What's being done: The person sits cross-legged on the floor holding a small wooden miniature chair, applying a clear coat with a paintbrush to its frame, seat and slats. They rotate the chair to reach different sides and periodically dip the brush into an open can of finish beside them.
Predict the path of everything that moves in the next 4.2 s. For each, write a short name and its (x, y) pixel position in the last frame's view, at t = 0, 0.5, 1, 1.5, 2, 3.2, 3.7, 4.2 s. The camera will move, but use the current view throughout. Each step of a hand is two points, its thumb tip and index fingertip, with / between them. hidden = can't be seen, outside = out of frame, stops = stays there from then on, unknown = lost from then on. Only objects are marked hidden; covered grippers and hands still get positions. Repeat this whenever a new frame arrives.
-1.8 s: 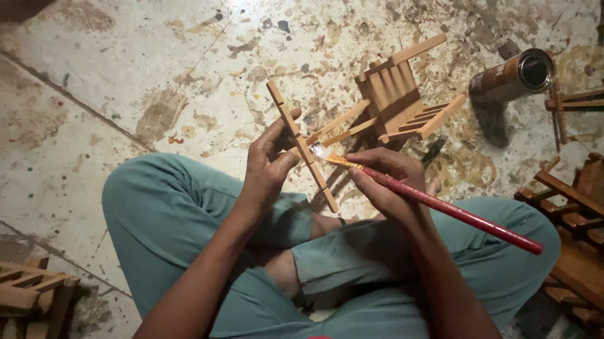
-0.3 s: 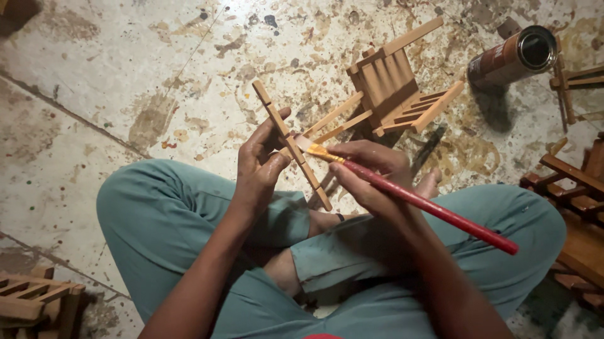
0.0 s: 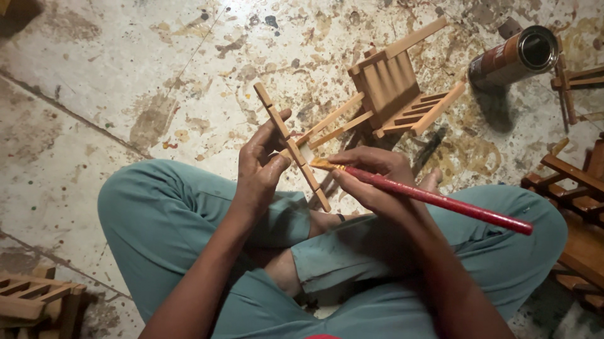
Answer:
red-handled paintbrush: (415, 194) (431, 190) (419, 188) (449, 175) (439, 171) (427, 183) (494, 175) outside
right hand: (337, 173)/(332, 158) (355, 158)/(352, 140) (340, 164)/(337, 149) (357, 170)/(352, 159) (355, 145)/(353, 134) (354, 154)/(353, 138) (396, 164)/(390, 154) (541, 42)/(552, 50)

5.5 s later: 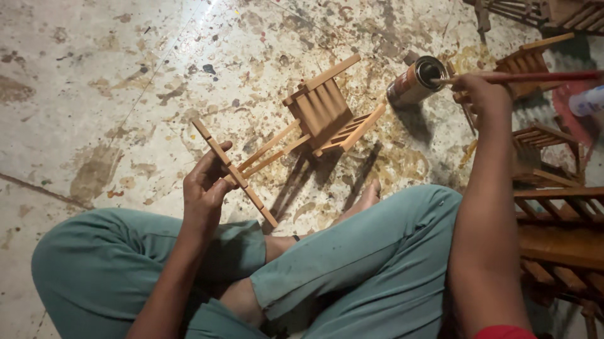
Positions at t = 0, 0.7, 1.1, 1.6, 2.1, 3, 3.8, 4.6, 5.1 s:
miniature wooden chair with long shafts and crossbar: (314, 122) (314, 120) (314, 121) (314, 122) (319, 124) (332, 126) (336, 126) stops
red-handled paintbrush: (521, 78) (416, 187) (361, 191) (371, 186) (382, 176) (408, 179) (391, 197) (402, 196) (409, 204)
left hand: (226, 182)/(228, 146) (237, 182)/(238, 147) (243, 189)/(241, 149) (243, 191)/(242, 150) (245, 193)/(247, 152) (245, 200)/(252, 164) (250, 202)/(258, 165) (251, 202)/(253, 178) (249, 201)/(251, 180)
right hand: (460, 78)/(458, 81) (357, 164)/(350, 153) (301, 173)/(297, 160) (310, 168)/(308, 155) (323, 157)/(320, 145) (323, 172)/(318, 162) (304, 184)/(299, 174) (322, 171)/(322, 160) (332, 163)/(334, 152)

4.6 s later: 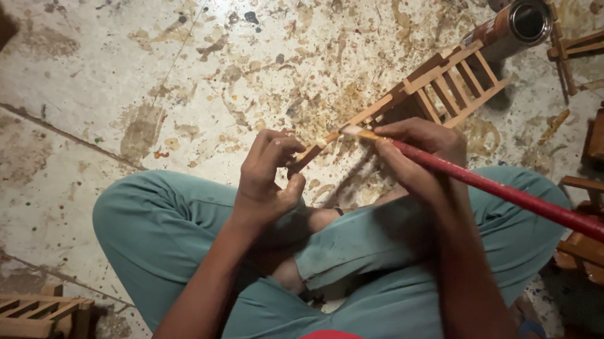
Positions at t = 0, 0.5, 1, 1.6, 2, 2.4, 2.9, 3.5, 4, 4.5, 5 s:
red-handled paintbrush: (474, 180) (482, 191) (471, 185) (467, 177) (490, 174) (508, 158) (506, 171) (523, 176) (504, 168) (474, 193) (470, 192)
left hand: (295, 173)/(299, 148) (293, 172)/(297, 150) (293, 171)/(297, 153) (295, 175)/(299, 155) (303, 186)/(304, 161) (308, 193)/(313, 169) (321, 205)/(326, 180) (328, 215)/(341, 193) (326, 210)/(333, 184) (313, 188)/(314, 158) (307, 178)/(298, 150)
right hand: (377, 144)/(377, 131) (390, 136)/(392, 122) (391, 133)/(394, 120) (390, 135)/(393, 119) (400, 135)/(399, 121) (425, 126)/(425, 116) (429, 123)/(433, 110) (435, 125)/(436, 114) (422, 142)/(418, 129) (386, 177)/(379, 163) (380, 182)/(369, 167)

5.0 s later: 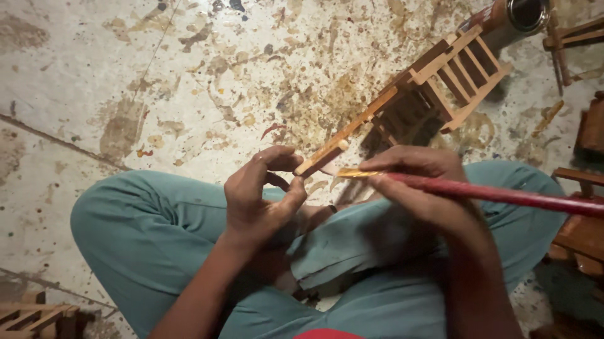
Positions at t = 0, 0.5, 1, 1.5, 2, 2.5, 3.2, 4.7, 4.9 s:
miniature wooden chair with long shafts and crossbar: (409, 85) (366, 81) (364, 80) (365, 81) (364, 78) (362, 77) (362, 77) (356, 78) (356, 78)
red-handled paintbrush: (467, 190) (474, 179) (434, 156) (435, 144) (427, 130) (413, 126) (396, 133) (397, 162) (391, 167)
left hand: (299, 176)/(289, 148) (279, 157)/(273, 147) (286, 162)/(278, 152) (286, 164)/(277, 155) (288, 164)/(278, 154) (291, 162)/(282, 153) (282, 165)/(280, 157) (256, 147)/(254, 143) (256, 146)/(252, 142)
right hand: (374, 180)/(363, 165) (382, 139)/(381, 125) (354, 129)/(351, 117) (357, 124)/(355, 114) (364, 111)/(365, 101) (361, 103)/(364, 92) (353, 101)/(356, 92) (339, 136)/(337, 123) (328, 143)/(329, 130)

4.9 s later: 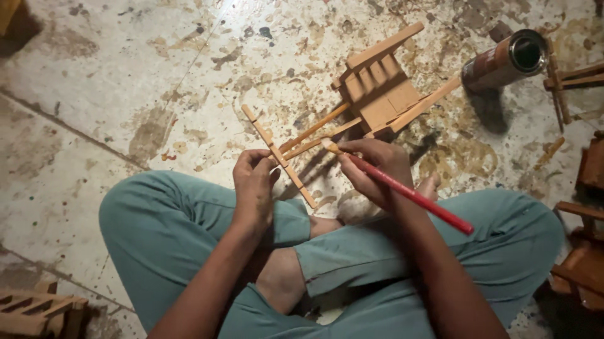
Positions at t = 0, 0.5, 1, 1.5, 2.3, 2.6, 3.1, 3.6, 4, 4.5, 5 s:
red-handled paintbrush: (398, 186) (380, 197) (396, 185) (394, 184) (408, 175) (399, 176) (384, 181) (393, 175) (393, 180) (393, 188) (404, 183)
right hand: (339, 160)/(341, 148) (323, 170)/(322, 157) (354, 153)/(358, 141) (347, 152)/(348, 140) (361, 143)/(364, 133) (360, 141)/(358, 129) (360, 140)/(364, 127) (365, 140)/(368, 129) (364, 138)/(365, 128) (346, 151)/(346, 143) (344, 155)/(343, 148)

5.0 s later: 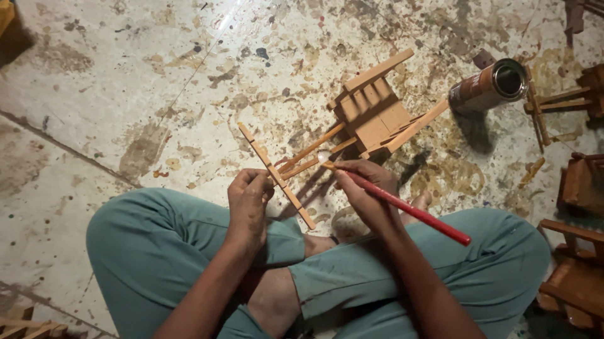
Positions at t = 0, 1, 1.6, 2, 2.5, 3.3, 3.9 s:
red-handled paintbrush: (396, 202) (396, 195) (391, 197) (393, 201) (410, 199) (408, 198) (418, 204)
left hand: (266, 175)/(268, 175) (266, 178)/(268, 174) (266, 181)/(267, 176) (265, 180)/(268, 174) (266, 181)/(266, 174) (266, 180)/(264, 173) (264, 164)/(266, 157)
right hand: (338, 173)/(337, 166) (341, 172)/(355, 135) (338, 172)/(341, 157) (343, 164)/(344, 149) (348, 169)/(350, 163) (368, 159)/(371, 150) (368, 167)/(368, 159)

